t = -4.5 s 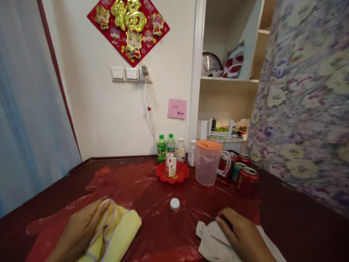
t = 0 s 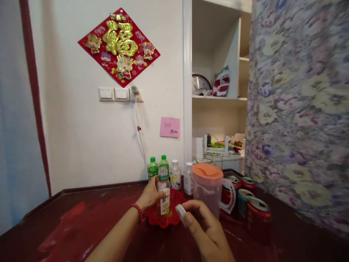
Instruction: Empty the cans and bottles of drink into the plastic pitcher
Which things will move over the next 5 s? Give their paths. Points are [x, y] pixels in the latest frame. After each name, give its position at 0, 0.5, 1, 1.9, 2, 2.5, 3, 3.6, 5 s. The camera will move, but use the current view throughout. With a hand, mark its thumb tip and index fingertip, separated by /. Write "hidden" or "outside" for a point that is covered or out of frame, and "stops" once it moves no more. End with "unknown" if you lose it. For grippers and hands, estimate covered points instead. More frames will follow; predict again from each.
white bottle cap: [181, 211] [165, 166] [162, 174] [164, 175] stops
clear bottle with white and red label: [164, 196] [165, 193] [169, 195] stops
right hand: [186, 213]/[180, 211] [167, 167]/[165, 165] [164, 172]/[161, 172] [164, 174]/[164, 172] [165, 174]/[163, 172] [164, 173]/[162, 171] [165, 174]/[163, 172] [165, 174]/[164, 172] [163, 174]/[166, 169]

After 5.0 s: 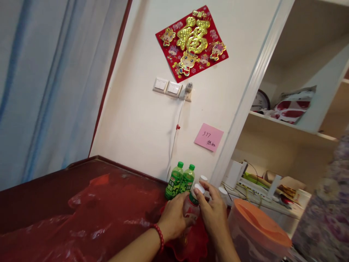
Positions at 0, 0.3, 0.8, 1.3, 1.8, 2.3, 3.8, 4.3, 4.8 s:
white bottle cap: [198, 189] [198, 190] [195, 189] [203, 188] [214, 190] [217, 188] [177, 153] [175, 165] [177, 165]
clear bottle with white and red label: [189, 212] [190, 212] [188, 212] [190, 214] [189, 211] [189, 208] [168, 173] [164, 182] [165, 182]
left hand: [195, 220]/[194, 193] [194, 221]/[194, 194] [193, 219]/[192, 193] [194, 224]/[197, 197] [193, 213]/[188, 189] [193, 213]/[187, 190] [173, 176]/[166, 167] [168, 185]/[163, 173] unknown
right hand: [198, 188]/[199, 182] [199, 189]/[198, 185] [198, 189]/[199, 186] [210, 184]/[209, 180] [274, 187]/[264, 192] [329, 193]/[290, 189] [209, 195]/[206, 191] [207, 195]/[205, 191] [206, 196]/[204, 191]

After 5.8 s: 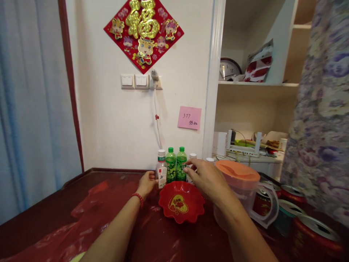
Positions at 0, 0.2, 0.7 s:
right hand: [187, 169]/[185, 167] [190, 166]/[190, 172] [192, 164]/[189, 161]

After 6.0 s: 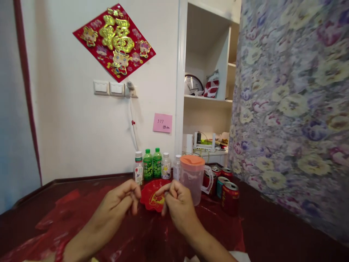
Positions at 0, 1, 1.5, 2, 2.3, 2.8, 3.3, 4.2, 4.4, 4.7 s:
clear plastic pitcher: [192, 180] [192, 180] [187, 182] [155, 175] [149, 182] [148, 186] [147, 187] [139, 193] [139, 192] [136, 194]
orange pitcher lid: [193, 160] [193, 160] [192, 160] [163, 153] [157, 161] [156, 163] [158, 166] [147, 176] [147, 177] [150, 178]
right hand: [164, 193]/[170, 197] [198, 154]/[200, 142] [205, 166]/[206, 173] [177, 160]/[178, 168] [168, 168]/[169, 174] [153, 160]/[158, 162] [157, 164]/[158, 164] [149, 171]/[148, 174] [150, 172]/[149, 174] [153, 174]/[152, 177]

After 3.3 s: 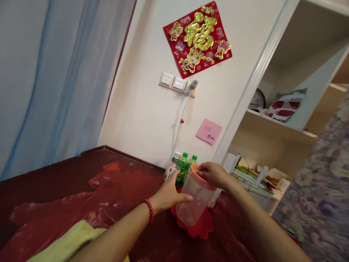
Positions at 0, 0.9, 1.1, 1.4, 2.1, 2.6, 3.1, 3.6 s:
clear plastic pitcher: [195, 199] [196, 207] [196, 208] [197, 210] [198, 211] [203, 213] stops
orange pitcher lid: [202, 176] [195, 186] [196, 187] [198, 190] [202, 194] [205, 195] [204, 193] [202, 195]
left hand: [192, 199]/[180, 169] [206, 221]/[204, 185] [206, 220]/[207, 187] [205, 225]/[203, 184] [204, 225]/[205, 190] [215, 224]/[216, 189] [211, 218]/[209, 187] [208, 224]/[210, 187]
right hand: [199, 173]/[201, 174] [198, 181]/[195, 183] [198, 182]/[197, 184] [200, 186]/[200, 190] [204, 190]/[200, 193] [204, 187]/[207, 190] [204, 182]/[208, 186] [206, 189]/[206, 190]

